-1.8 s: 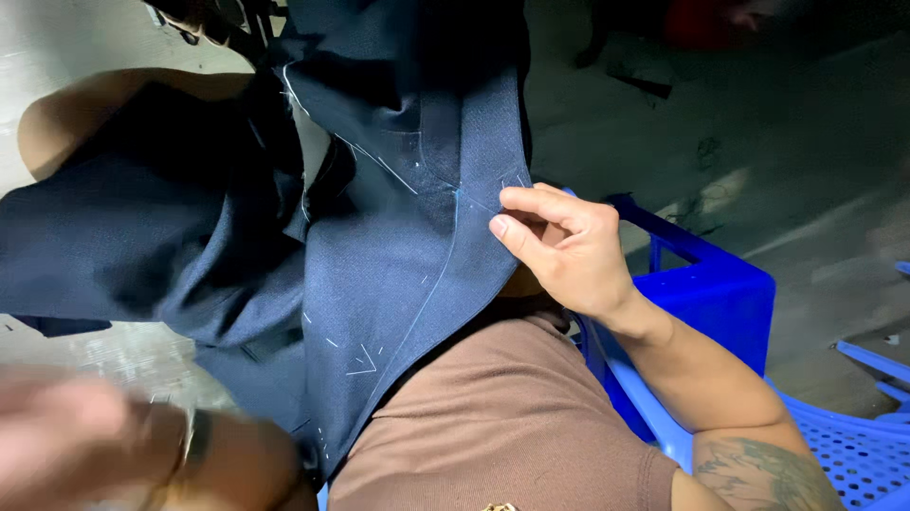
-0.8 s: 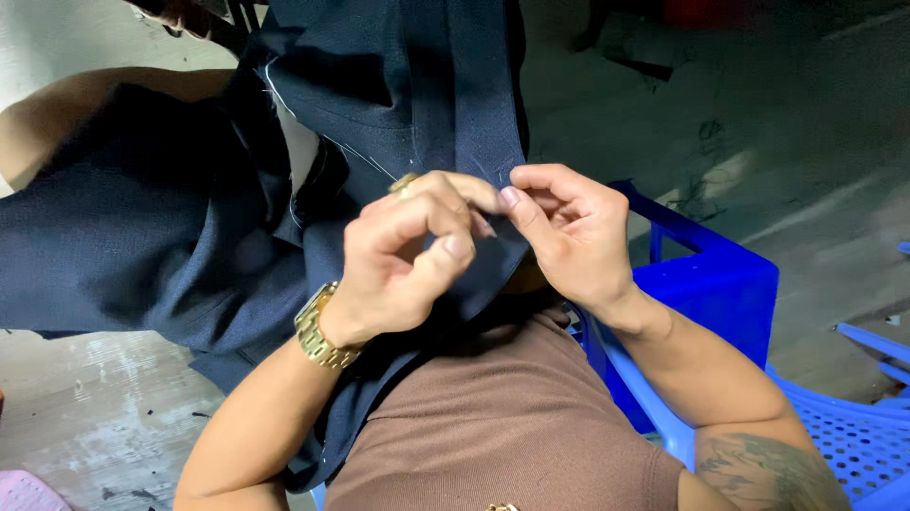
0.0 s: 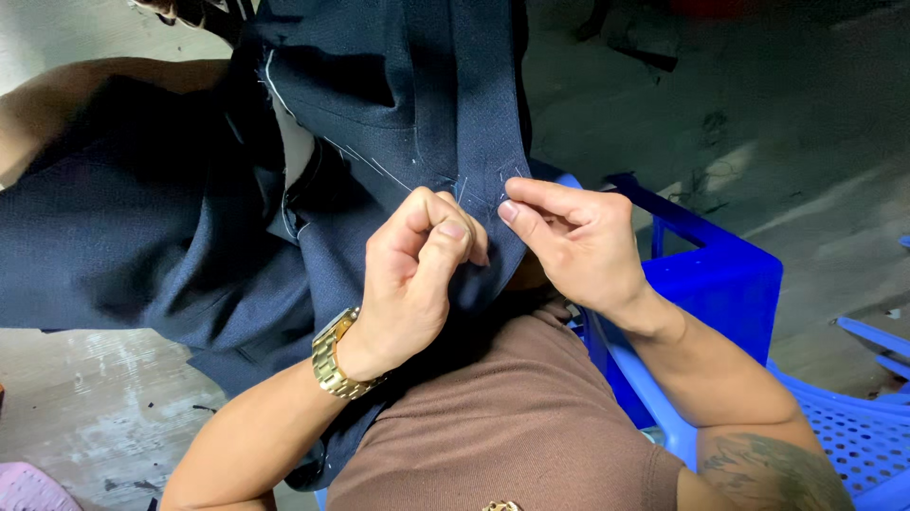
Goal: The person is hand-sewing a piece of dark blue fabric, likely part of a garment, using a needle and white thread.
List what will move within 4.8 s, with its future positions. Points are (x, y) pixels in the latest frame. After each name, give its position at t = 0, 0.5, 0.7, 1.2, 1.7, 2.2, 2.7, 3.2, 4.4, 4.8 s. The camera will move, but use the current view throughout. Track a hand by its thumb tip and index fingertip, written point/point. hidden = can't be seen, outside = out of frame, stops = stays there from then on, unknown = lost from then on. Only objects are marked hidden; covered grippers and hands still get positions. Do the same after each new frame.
sewing needle with thread: (464, 189) (467, 210) (474, 219) hidden hidden hidden (459, 253) (487, 246) stops
left hand: (459, 218)/(459, 252) (463, 228)/(469, 268) (469, 241)/(472, 278) (526, 348)/(507, 352) (519, 347)/(501, 349) (525, 353)/(490, 365) (453, 270)/(455, 238) (476, 258)/(486, 257) (470, 255)/(472, 254) (473, 258)/(479, 262)
right hand: (507, 211)/(508, 187) (517, 204)/(503, 193) (519, 207)/(505, 190) (520, 211)/(509, 187) (503, 234)/(503, 193) (498, 240)/(502, 197) (501, 244)/(513, 201) (505, 243)/(515, 203) (504, 251)/(509, 214) (502, 247)/(511, 212)

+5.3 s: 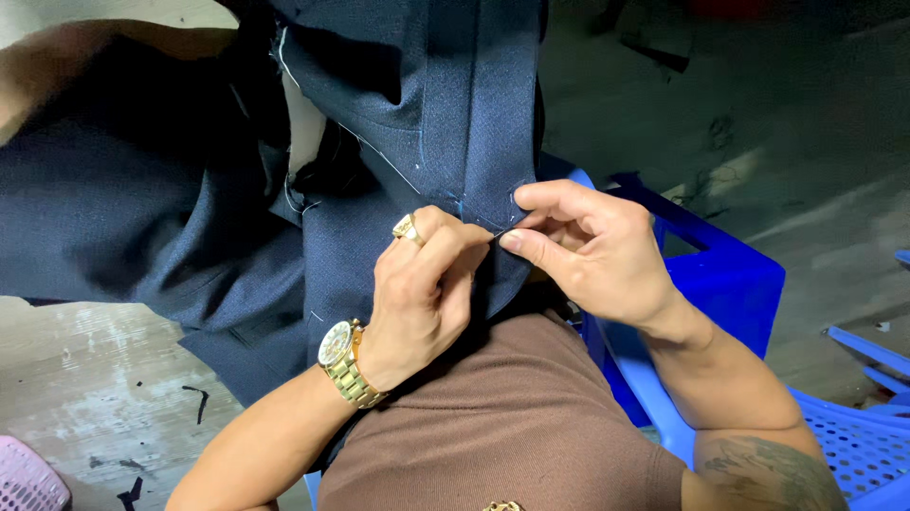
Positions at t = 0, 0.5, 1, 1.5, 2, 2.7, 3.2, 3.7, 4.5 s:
dark blue unfinished jacket: (355, 193) (356, 195) (357, 199) (355, 200) (354, 197) (351, 175) (350, 185) stops
left hand: (469, 244)/(487, 244) (471, 244)/(489, 255) (476, 245)/(488, 258) (470, 246)/(478, 253) (473, 241)/(477, 248) (357, 213)/(348, 216) (510, 265)/(478, 227) (445, 241)/(451, 240) (375, 128)/(373, 142)
right hand: (508, 244)/(517, 202) (510, 238)/(499, 205) (506, 248)/(492, 220) (502, 248)/(486, 217) (505, 250)/(509, 202) (505, 227)/(508, 222) (502, 233)/(506, 200) (508, 224)/(513, 188) (505, 227)/(519, 214)

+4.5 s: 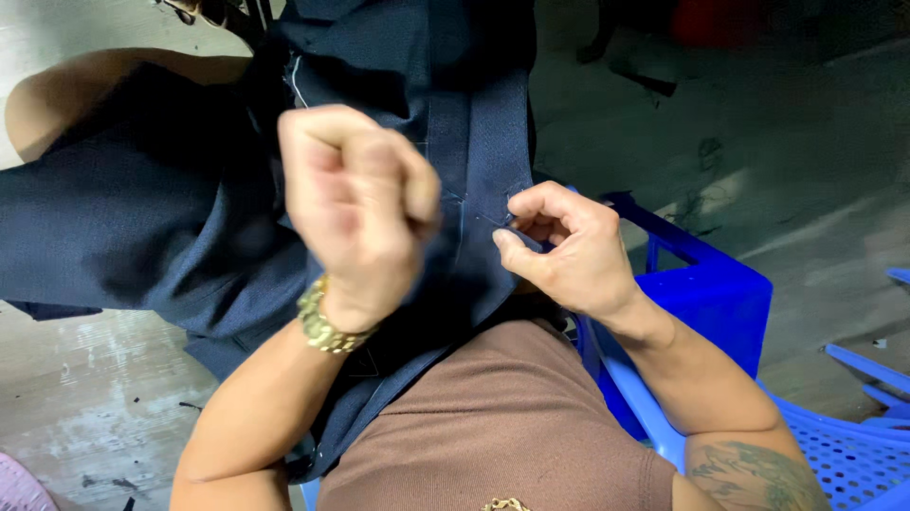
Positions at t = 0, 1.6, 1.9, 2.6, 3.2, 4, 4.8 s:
right hand: (498, 237)/(511, 225) (500, 218)/(514, 189) (518, 209)/(528, 176) (517, 215)/(537, 186) (514, 214)/(530, 185) (509, 213)/(529, 178) (516, 216)/(529, 186)

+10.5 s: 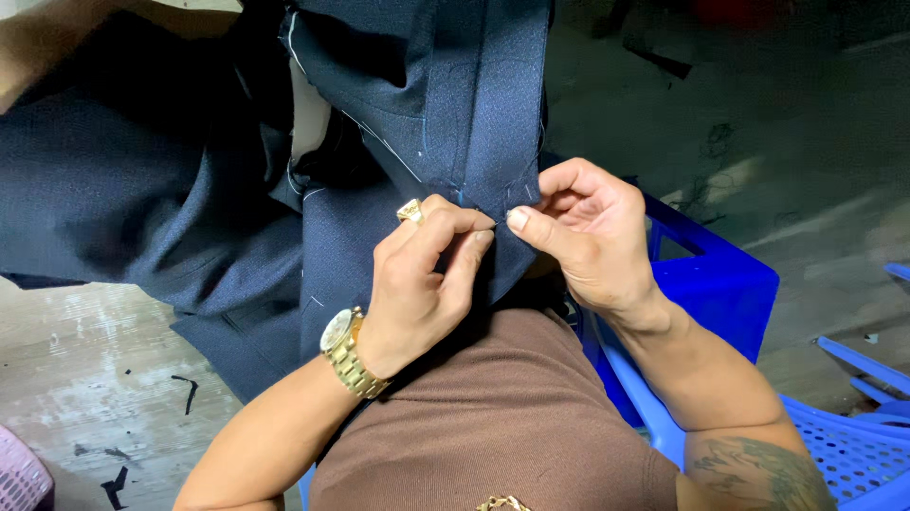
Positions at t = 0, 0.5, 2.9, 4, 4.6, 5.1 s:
dark blue unfinished jacket: (358, 179) (355, 178) (362, 179) (208, 188) (273, 129) (304, 127)
sewing needle with thread: (499, 223) (523, 212) hidden hidden (381, 201) hidden
left hand: (483, 227)/(493, 232) (486, 229)/(515, 212) (65, 221)/(117, 252) (50, 215)/(50, 203) (361, 223)/(371, 226) outside
right hand: (511, 213)/(532, 191) (521, 217)/(553, 203) (505, 204)/(545, 154) (443, 93)/(431, 136) (434, 184)/(433, 188) (456, 170)/(457, 160)

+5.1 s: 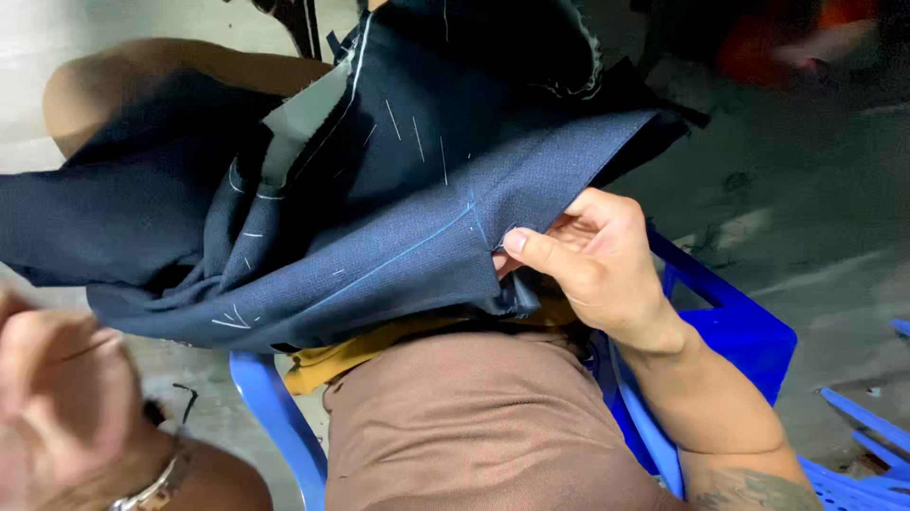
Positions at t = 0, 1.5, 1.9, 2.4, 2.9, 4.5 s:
dark blue unfinished jacket: (367, 192) (361, 203) (359, 203) (358, 206) stops
left hand: (19, 345)/(11, 355) (453, 287)/(460, 289) (453, 283)/(460, 285) (449, 281)/(457, 287) (445, 290)/(442, 295) (41, 302)/(62, 308)
right hand: (506, 241)/(506, 230) (493, 261)/(506, 221) (491, 258)/(504, 220) (479, 265)/(481, 222) (484, 267)/(497, 233) (478, 257)/(493, 242)

